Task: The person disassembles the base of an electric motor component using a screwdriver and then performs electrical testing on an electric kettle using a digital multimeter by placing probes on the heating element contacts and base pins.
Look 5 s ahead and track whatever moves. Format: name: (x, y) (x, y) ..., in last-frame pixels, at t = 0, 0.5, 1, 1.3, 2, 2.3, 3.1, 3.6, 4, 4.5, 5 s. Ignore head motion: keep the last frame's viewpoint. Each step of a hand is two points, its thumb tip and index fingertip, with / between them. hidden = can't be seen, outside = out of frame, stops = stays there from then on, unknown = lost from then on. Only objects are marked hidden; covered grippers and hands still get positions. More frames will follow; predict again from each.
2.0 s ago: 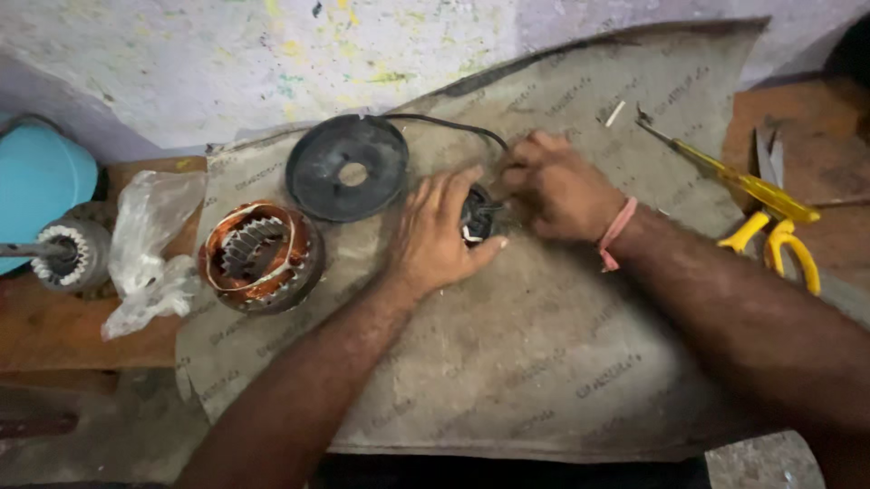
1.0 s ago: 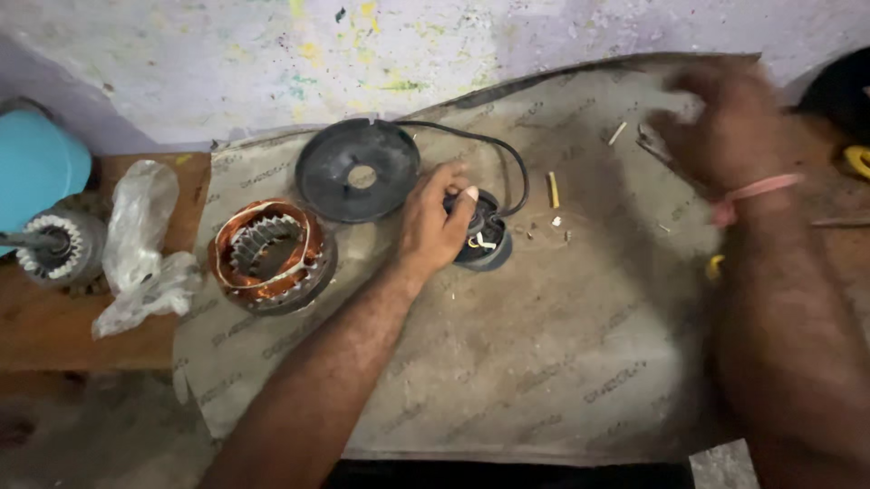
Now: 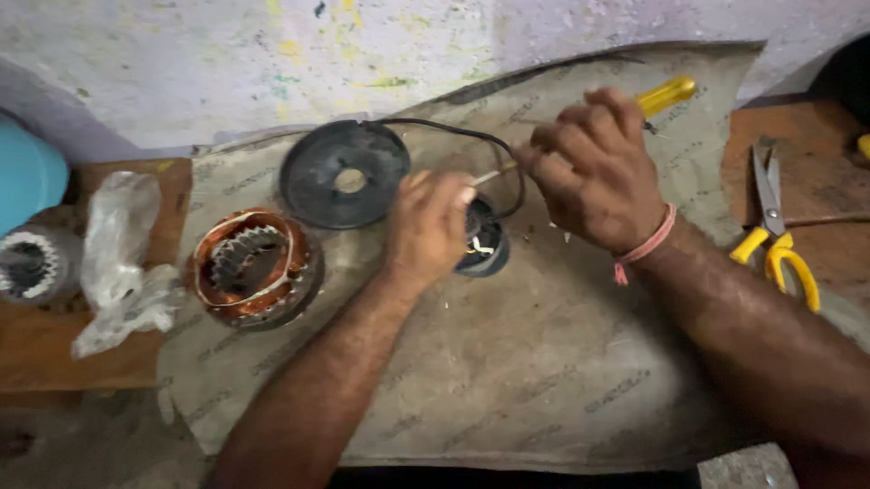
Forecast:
round black kettle base connector: (484, 240) (484, 240) (484, 240) (484, 240) (484, 240) (484, 240) (489, 245) (490, 242) (490, 239) (492, 236) (502, 234)
yellow-handled screwdriver: (598, 126) (593, 146) (498, 141) (487, 111) (490, 128) (509, 132) (488, 128) (514, 127) (519, 128) (513, 127) (547, 124)
left hand: (468, 190)/(471, 183) (462, 183)/(464, 173) (499, 188)/(504, 174) (494, 192)/(494, 185) (499, 195)/(492, 190) (504, 197)/(485, 192) (487, 201)/(496, 182) (492, 199)/(491, 195) (494, 197)/(491, 195) (494, 196)/(491, 193) (507, 212)/(512, 194)
right hand: (540, 161)/(518, 145) (565, 163)/(562, 126) (552, 173)/(545, 113) (559, 145)/(555, 99) (546, 159)/(542, 115) (543, 159)/(539, 106) (463, 127)/(467, 70) (489, 130)/(520, 36) (493, 127)/(516, 54) (492, 136)/(505, 53) (499, 149)/(546, 48)

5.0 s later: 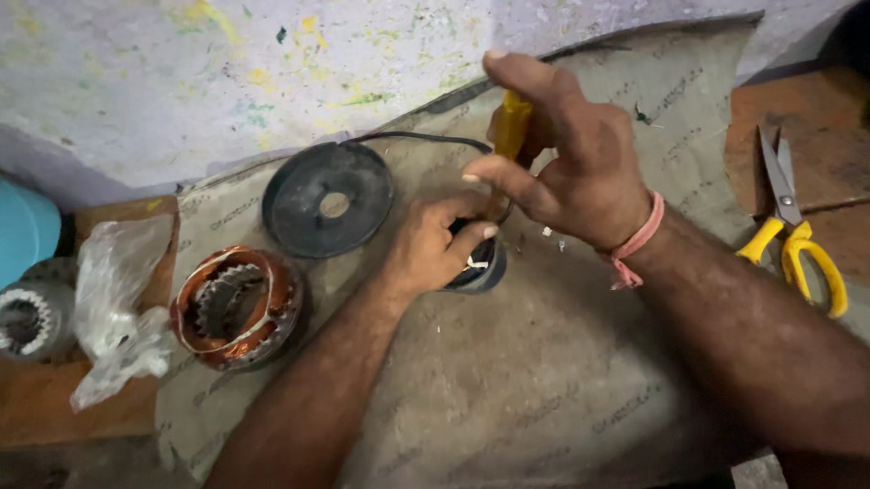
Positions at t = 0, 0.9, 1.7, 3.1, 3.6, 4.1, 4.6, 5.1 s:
round black kettle base connector: (480, 259) (480, 272) (456, 254) (460, 246) stops
yellow-handled screwdriver: (507, 147) (492, 163) (497, 140) (601, 135) stops
left hand: (492, 227)/(495, 207) (492, 235)/(494, 220) (472, 237)/(484, 223) (453, 258)/(473, 230) (451, 259)/(472, 230) (450, 260)/(469, 225) (449, 258)/(454, 224) (450, 258)/(456, 217)
right hand: (467, 171)/(500, 63) (456, 187)/(484, 76) (467, 182)/(490, 38) (500, 233)/(490, 221) (499, 242)/(487, 233) (497, 247)/(491, 239) (493, 243)/(495, 236) (492, 248)/(506, 232)

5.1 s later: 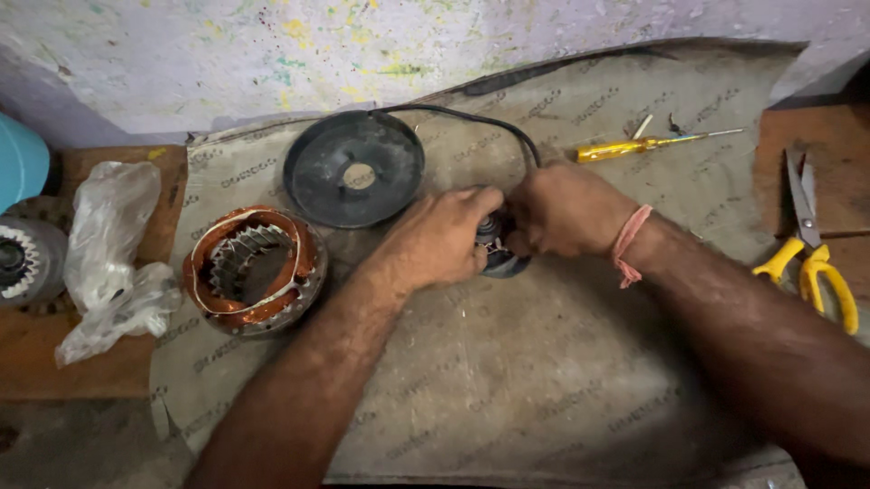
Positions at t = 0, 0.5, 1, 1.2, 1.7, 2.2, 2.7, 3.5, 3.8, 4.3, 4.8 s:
round black kettle base connector: (496, 238) (492, 234) (496, 231) (495, 230) (489, 233) (494, 235) (492, 233) (483, 235) (483, 235) (480, 233) (478, 231)
left hand: (479, 247)/(492, 205) (479, 249)/(502, 196) (484, 253)/(486, 200) (484, 251)/(486, 202) (482, 254)/(474, 212) (477, 259)/(483, 207) (479, 255)/(481, 209) (442, 158)/(448, 122) (445, 146)/(457, 118) (436, 143)/(448, 119) (437, 153)/(447, 131)
right hand: (522, 242)/(537, 228) (514, 224)/(535, 209) (519, 236)/(527, 222) (518, 239)/(520, 220) (513, 241)/(521, 226) (531, 221)/(535, 212) (520, 240)/(525, 223) (547, 131)/(561, 111) (527, 173)/(526, 142) (502, 276)/(474, 202) (492, 285)/(466, 167)

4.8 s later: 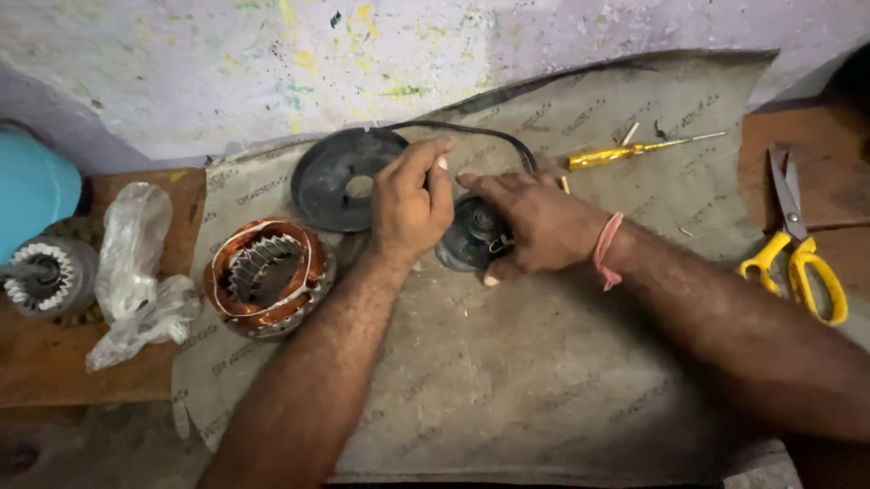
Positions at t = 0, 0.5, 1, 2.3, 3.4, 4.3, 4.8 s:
round black kettle base connector: (477, 232) (480, 214) (479, 176) (484, 184) stops
left hand: (437, 161)/(446, 141) (460, 176)/(454, 143) (450, 155)/(460, 135) (449, 158)/(472, 134) (488, 216)/(474, 119) (500, 223)/(477, 134) (505, 220)/(488, 149)
right hand: (493, 282)/(464, 174) (488, 266)/(459, 154) (535, 203)/(534, 117) (546, 196)/(537, 131) (526, 193)/(522, 170) (515, 194)/(517, 166) (517, 214)/(513, 176)

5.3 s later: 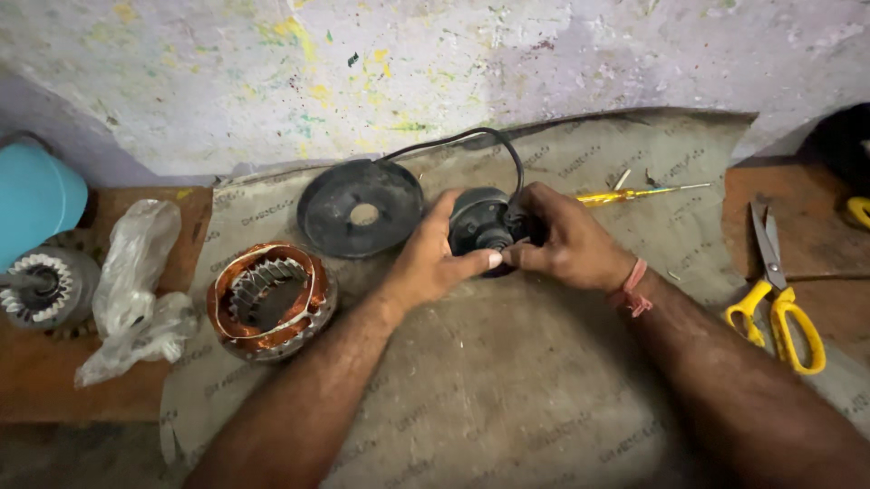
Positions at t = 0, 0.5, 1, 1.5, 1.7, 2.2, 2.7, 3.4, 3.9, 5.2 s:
round black kettle base connector: (487, 231) (485, 228) (487, 230) (485, 230) (484, 229) (482, 231) (484, 244) (501, 250) (500, 254) (601, 208)
black power cord with plug: (443, 140) (443, 140) (443, 140) (443, 140) (443, 140) (443, 140) (443, 140) (443, 140) (447, 139) (476, 137)
left hand: (494, 259)/(485, 195) (488, 259)/(482, 196) (492, 259)/(484, 194) (494, 253)/(483, 196) (498, 258)/(486, 195) (498, 261)/(486, 200) (505, 261)/(484, 190) (440, 138)/(439, 121) (412, 158)/(421, 145) (450, 206)/(479, 179)
right hand: (511, 254)/(514, 216) (505, 257)/(510, 216) (507, 259)/(508, 213) (525, 230)/(509, 208) (528, 228)/(518, 208) (527, 233)/(521, 214) (530, 231)/(521, 214) (538, 230)/(529, 212) (535, 236)/(522, 217) (620, 179)/(609, 170)

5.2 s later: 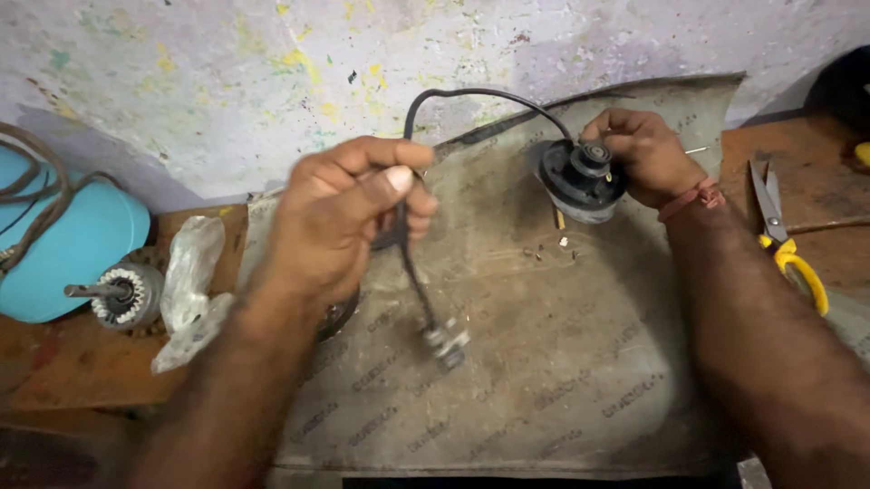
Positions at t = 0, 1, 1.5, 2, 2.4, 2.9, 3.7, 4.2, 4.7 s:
round black kettle base connector: (583, 177) (561, 200) (543, 206) (513, 218) (498, 214) stops
black power cord with plug: (413, 115) (423, 167) (418, 168) (405, 158) (380, 140) stops
left hand: (404, 173)/(427, 150) (439, 252)/(407, 227) (470, 340)/(444, 277) (497, 302)/(455, 258) (452, 222)/(429, 200) (472, 207)/(478, 190) (470, 210)/(476, 191) (473, 210)/(477, 183) (473, 209)/(462, 171)
right hand: (598, 147)/(586, 140) (581, 168)/(575, 168) (569, 177)/(562, 170) (544, 195)/(539, 189) (529, 197)/(521, 182) (528, 194)/(528, 181) (528, 200)/(526, 186) (528, 200)/(524, 186) (527, 187)/(523, 180)

